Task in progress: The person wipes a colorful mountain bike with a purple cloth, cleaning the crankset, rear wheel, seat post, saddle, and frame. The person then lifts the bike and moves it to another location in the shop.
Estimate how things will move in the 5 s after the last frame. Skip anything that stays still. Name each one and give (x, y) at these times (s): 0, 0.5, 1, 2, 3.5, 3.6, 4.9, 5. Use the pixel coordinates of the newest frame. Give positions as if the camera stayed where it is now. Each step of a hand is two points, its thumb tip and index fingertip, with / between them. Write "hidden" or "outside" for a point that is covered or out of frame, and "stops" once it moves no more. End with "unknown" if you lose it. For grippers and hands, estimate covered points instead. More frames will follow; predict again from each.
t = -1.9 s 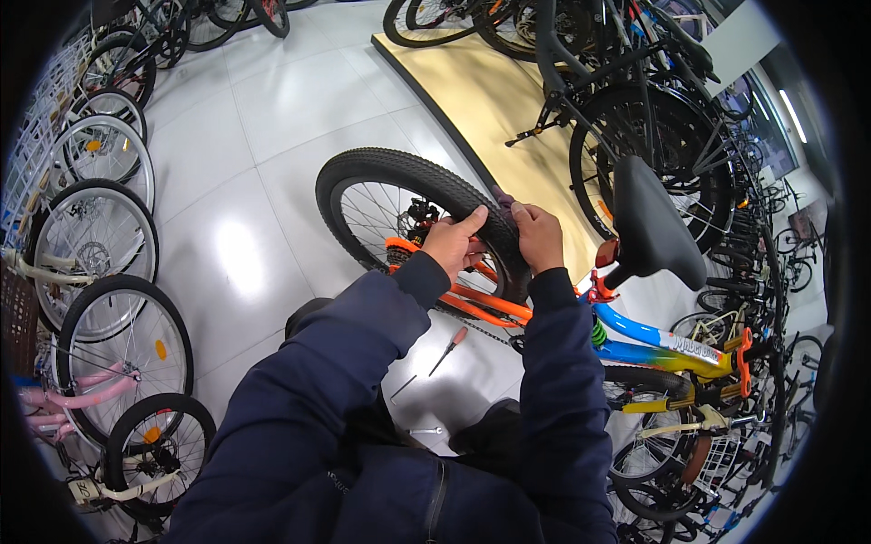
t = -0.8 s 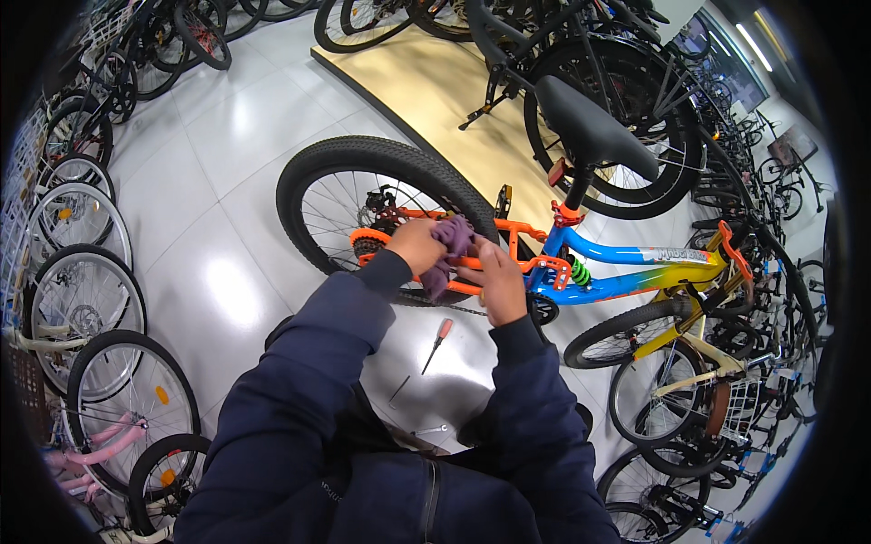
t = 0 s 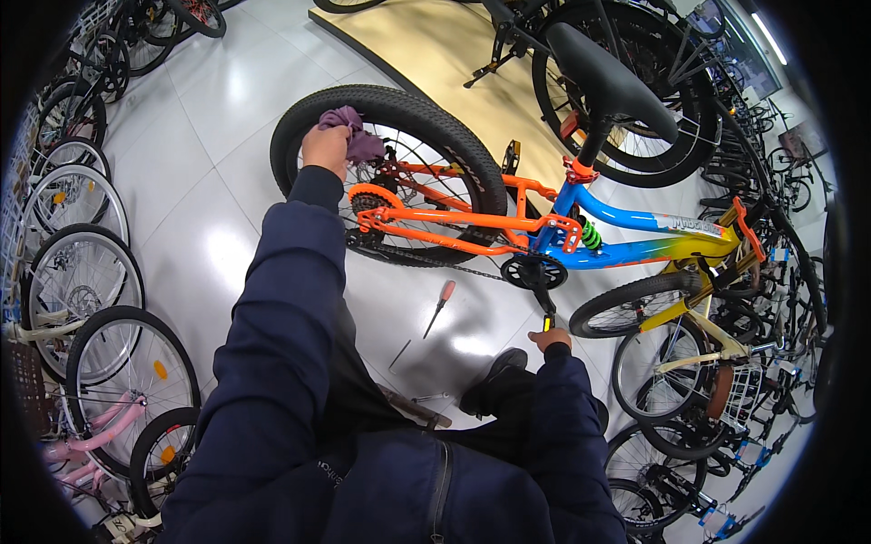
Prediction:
purple cloth: (352, 135) (358, 153) (364, 163) (380, 175) (390, 182) (391, 181) (399, 190) (397, 187)
left hand: (345, 128)/(343, 124) (347, 151)/(342, 150) (365, 158)/(352, 149) (366, 186)/(368, 175) (362, 181)/(361, 178) (363, 183)/(363, 180) (375, 195)/(386, 182) (374, 189)/(385, 181)
right hand: (527, 334)/(547, 338) (525, 337)/(546, 334) (483, 322)/(502, 306) (472, 311)/(479, 285) (421, 210)/(426, 206) (421, 208)/(426, 203) (412, 195)/(413, 201) (411, 194)/(411, 199)

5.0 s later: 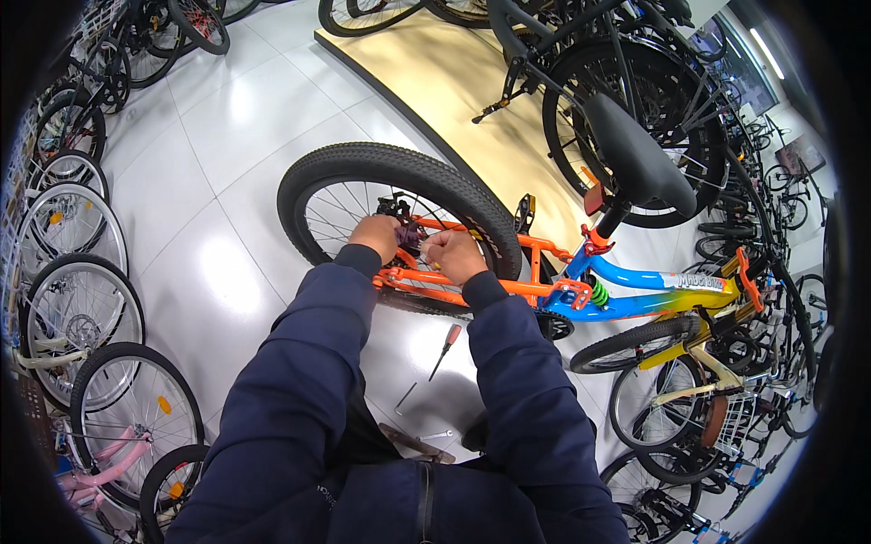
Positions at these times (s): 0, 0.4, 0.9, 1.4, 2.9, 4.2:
purple cloth: (408, 237) (399, 231) (398, 228) (490, 298) (555, 303) (529, 297)
yellow T-handle hex key: (425, 246) (415, 246) (463, 292) (512, 341) (551, 328) (513, 329)
left hand: (385, 238)/(396, 229) (381, 207)/(381, 210) (397, 208)/(405, 209) (494, 269)/(501, 271) (534, 268)/(541, 294) (517, 287)/(537, 281)
right hand: (424, 247)/(424, 252) (413, 253)/(417, 253) (478, 306)/(480, 302) (516, 349)/(517, 344) (563, 311)/(552, 300) (552, 306)/(537, 290)

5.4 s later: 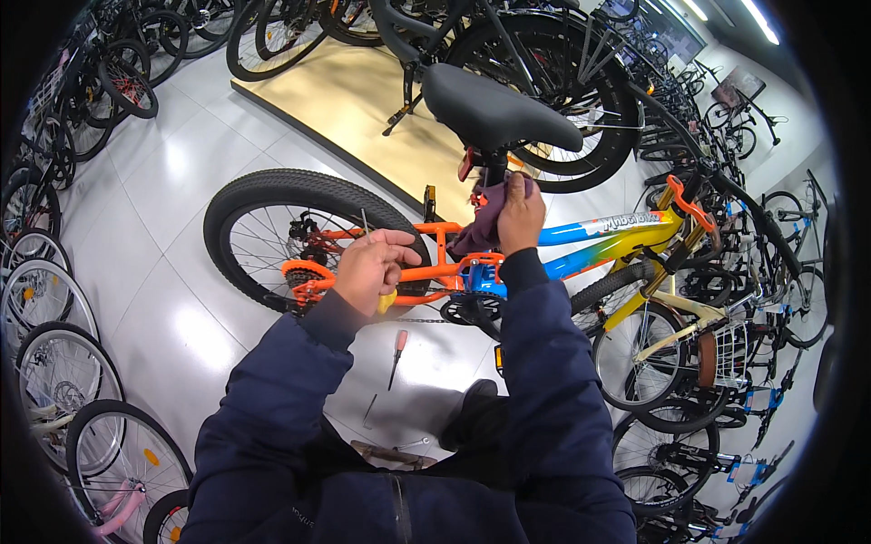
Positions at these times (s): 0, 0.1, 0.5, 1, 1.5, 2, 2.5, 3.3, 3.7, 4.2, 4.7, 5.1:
purple cloth: (486, 220) (499, 219) (489, 243) (505, 223) (522, 201) (521, 182) (502, 251) (533, 185) (535, 196) (528, 203) (516, 178) (550, 156)
black saddle with seat post: (497, 116) (497, 116) (497, 116) (497, 116) (496, 118) (494, 118) (490, 118) (489, 116) (488, 112) (489, 109) (490, 75) (490, 61)
yellow T-handle hex key: (382, 288) (380, 287) (384, 289) (381, 286) (379, 239) (424, 187) (374, 259) (428, 188) (426, 176) (431, 155) (438, 112) (440, 114)
left hand: (394, 250)/(407, 240) (390, 249)/(404, 238) (396, 247)/(407, 238) (394, 243)/(405, 233) (397, 167)/(407, 163) (444, 110)/(444, 129) (399, 203)/(402, 199) (452, 118)/(450, 127) (425, 98)/(433, 117) (403, 74)/(424, 89) (403, 33)/(428, 45) (403, 28)/(428, 43)
right hand: (520, 172)/(511, 178) (530, 185)/(527, 186) (474, 221)/(499, 209) (456, 235)/(479, 248) (551, 139)/(532, 139) (560, 129)/(533, 124) (504, 208)/(502, 203) (579, 133)/(553, 125) (580, 142)/(565, 134) (559, 144)/(571, 136) (543, 107)/(573, 103) (590, 92)/(580, 85)

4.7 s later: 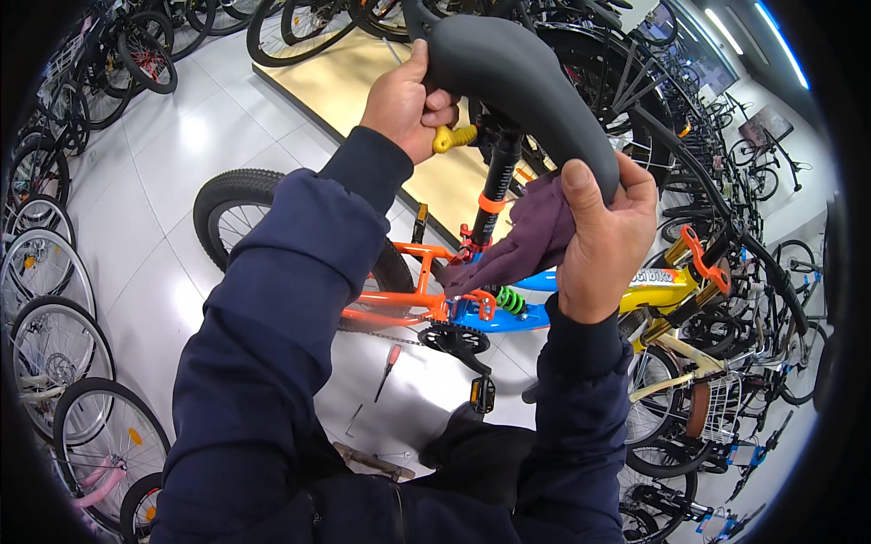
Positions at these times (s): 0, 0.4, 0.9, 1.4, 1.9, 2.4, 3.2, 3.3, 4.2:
purple cloth: (528, 234) (571, 204) (684, 135) (536, 366) (430, 325) (455, 337) (397, 385) (394, 387) (406, 370)
black saddle with seat post: (517, 98) (519, 82) outside (480, 201) (379, 155) (288, 116) (446, 165) (426, 168) (426, 185)
yellow T-handle hex key: (452, 137) (451, 145) outside (368, 96) (311, 181) (283, 235) (377, 287) (370, 280) hidden
right hand: (573, 157)/(608, 150) (629, 139)/(617, 124) unknown

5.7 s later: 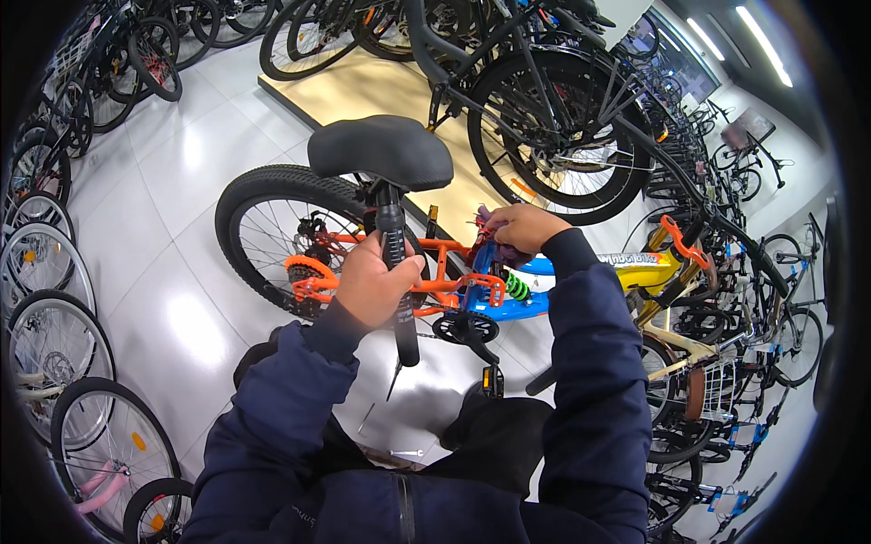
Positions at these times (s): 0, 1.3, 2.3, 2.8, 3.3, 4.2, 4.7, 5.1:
purple cloth: (505, 245) (492, 242) (488, 233) (487, 244) (486, 240) (458, 263) (449, 315) (463, 309)
black saddle with seat post: (382, 163) (392, 178) (413, 182) (411, 183) (420, 186) (422, 188) (407, 172) (452, 212)
left hand: (416, 262)/(410, 261) (420, 276)/(410, 270) (431, 281)/(424, 279) (429, 280)/(421, 278) (433, 282)/(425, 280) (433, 284)/(425, 282) (425, 272)/(418, 269) (441, 315)/(446, 298)
right hand: (498, 234)/(491, 234) (473, 221)/(476, 223) (489, 216)/(494, 207) (484, 213)/(489, 214) (486, 212)/(484, 218) (463, 246)/(467, 243) (443, 301)/(447, 295) (479, 299)/(480, 275)

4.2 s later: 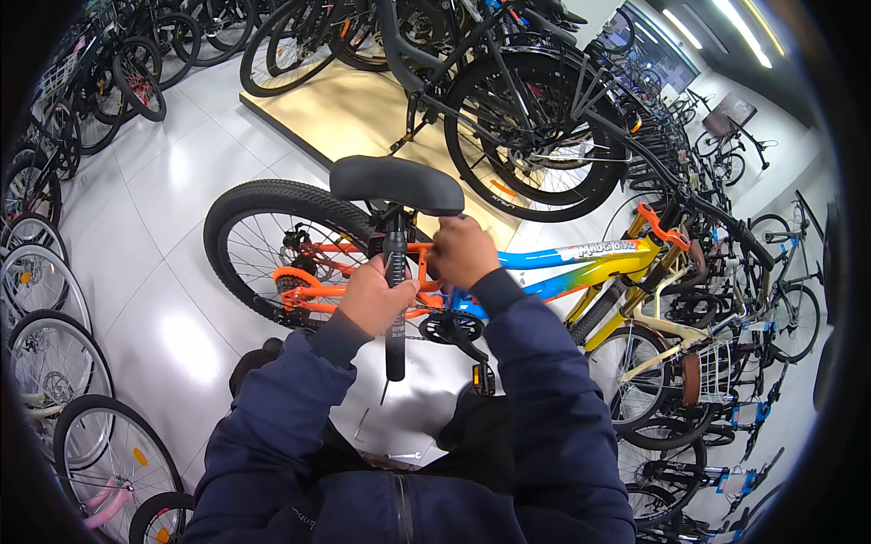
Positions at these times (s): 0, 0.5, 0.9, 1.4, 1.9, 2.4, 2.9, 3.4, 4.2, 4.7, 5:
purple cloth: (438, 264) (432, 315) (441, 306) (475, 301) (473, 301) (471, 312) (468, 311) (466, 307) (473, 317) (458, 331) (468, 325)
black saddle with seat post: (396, 193) (381, 179) (426, 214) (465, 242) (457, 243) (468, 242) (471, 236) (469, 233) (460, 244) (450, 246) (456, 251)
left hand: (412, 284)/(405, 282) (403, 273)/(397, 271) (422, 313)/(425, 297) (453, 337)/(457, 325) (446, 328)/(441, 310) (455, 325)/(439, 311) (441, 319)/(431, 298) (442, 317)/(434, 295) (443, 331)/(449, 323) (434, 335)/(432, 332) (436, 336)/(436, 335)
right hand: (441, 247)/(445, 244) (425, 301)/(429, 296) (455, 295)/(457, 273) (461, 297)/(482, 286) (456, 300)/(464, 288) (458, 311)/(470, 296) (452, 305)/(468, 290) (457, 297)/(471, 289) (490, 285)/(477, 268) (471, 302)/(462, 276) (480, 296)/(476, 269)

